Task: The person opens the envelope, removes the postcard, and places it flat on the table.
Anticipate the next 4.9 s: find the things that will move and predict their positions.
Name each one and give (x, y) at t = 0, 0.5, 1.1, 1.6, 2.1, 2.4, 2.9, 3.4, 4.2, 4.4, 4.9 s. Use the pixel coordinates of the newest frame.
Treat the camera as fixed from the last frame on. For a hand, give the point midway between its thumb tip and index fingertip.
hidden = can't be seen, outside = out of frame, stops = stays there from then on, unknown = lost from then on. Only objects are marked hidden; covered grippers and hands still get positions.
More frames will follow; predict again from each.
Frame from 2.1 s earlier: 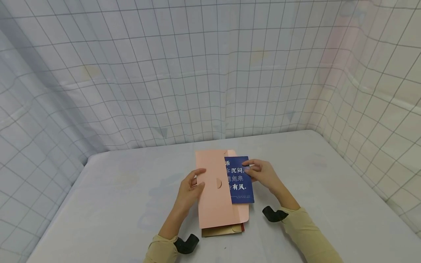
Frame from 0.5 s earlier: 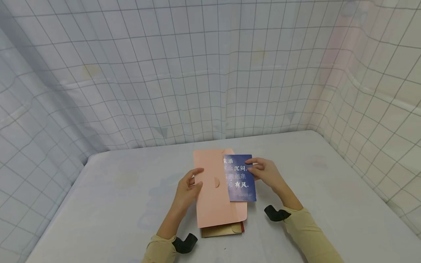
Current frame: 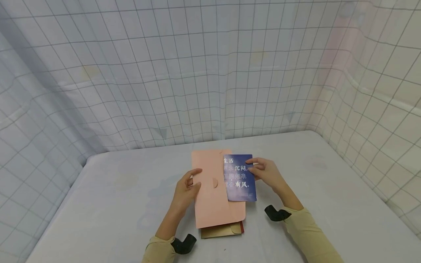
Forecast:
pink envelope: (216, 188) (216, 188) (216, 187) (212, 186) (208, 184) (203, 182) (192, 181) (183, 181) (171, 183) (171, 185) (167, 186)
blue postcard with white text: (240, 178) (241, 177) (241, 176) (244, 174) (248, 172) (250, 171) (257, 169) (264, 167) (274, 167) (277, 168) (283, 170)
left hand: (195, 176) (194, 176) (194, 176) (190, 175) (185, 173) (180, 172) (169, 171) (159, 172) (148, 175) (147, 176) (143, 177)
right hand: (241, 166) (242, 165) (243, 165) (246, 163) (250, 161) (253, 160) (260, 158) (267, 156) (277, 158) (281, 159) (286, 160)

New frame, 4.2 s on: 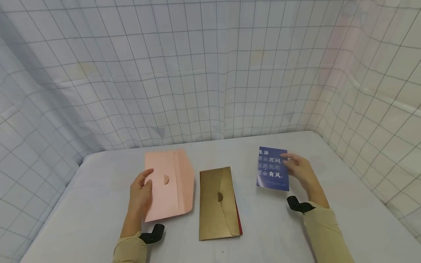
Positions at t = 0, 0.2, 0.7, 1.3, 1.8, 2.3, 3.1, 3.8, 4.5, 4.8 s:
pink envelope: (169, 183) (168, 185) (164, 186) (161, 189) (159, 191) stops
blue postcard with white text: (273, 168) (277, 168) (282, 170) (286, 173) (287, 178) stops
left hand: (145, 175) (144, 176) (140, 177) (136, 181) (133, 182) (132, 184) (128, 182) (129, 179) (139, 176) (143, 177)
right hand: (276, 158) (280, 159) (285, 161) (289, 164) (290, 169) (290, 169) (293, 169) (293, 169) (288, 167) (286, 167)

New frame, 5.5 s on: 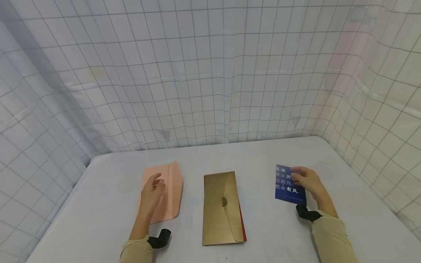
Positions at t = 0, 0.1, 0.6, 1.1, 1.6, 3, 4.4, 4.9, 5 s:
left hand: (154, 177) (155, 177) (160, 177) (164, 176) (171, 178) (188, 186) (195, 189) stops
right hand: (285, 173) (284, 172) (283, 172) (279, 173) (276, 173) (270, 173) (258, 177) (253, 179) (251, 180)

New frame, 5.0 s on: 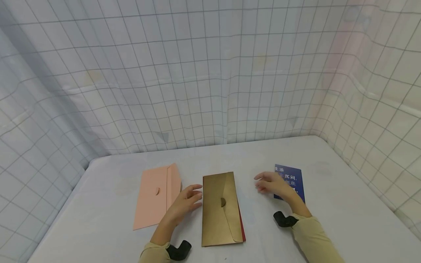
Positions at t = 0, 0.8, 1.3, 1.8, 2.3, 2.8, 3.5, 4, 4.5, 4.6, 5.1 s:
right hand: (249, 181) (238, 188) (232, 191) (230, 190) (227, 191) (227, 193) (227, 189) (226, 189) (225, 189) (224, 190) (221, 191)

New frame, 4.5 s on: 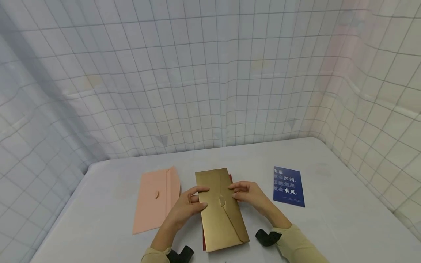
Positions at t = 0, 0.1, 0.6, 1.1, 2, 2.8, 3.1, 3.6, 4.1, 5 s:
gold envelope: (219, 208) (220, 208) (219, 207) (219, 207) (217, 205) (214, 201) (213, 200) (213, 197) stops
left hand: (202, 196) (202, 197) (202, 195) (203, 194) (201, 192) (196, 190) (194, 189) stops
right hand: (224, 192) (223, 193) (221, 194) (218, 198) (218, 196) (221, 190) (223, 186) (229, 178) stops

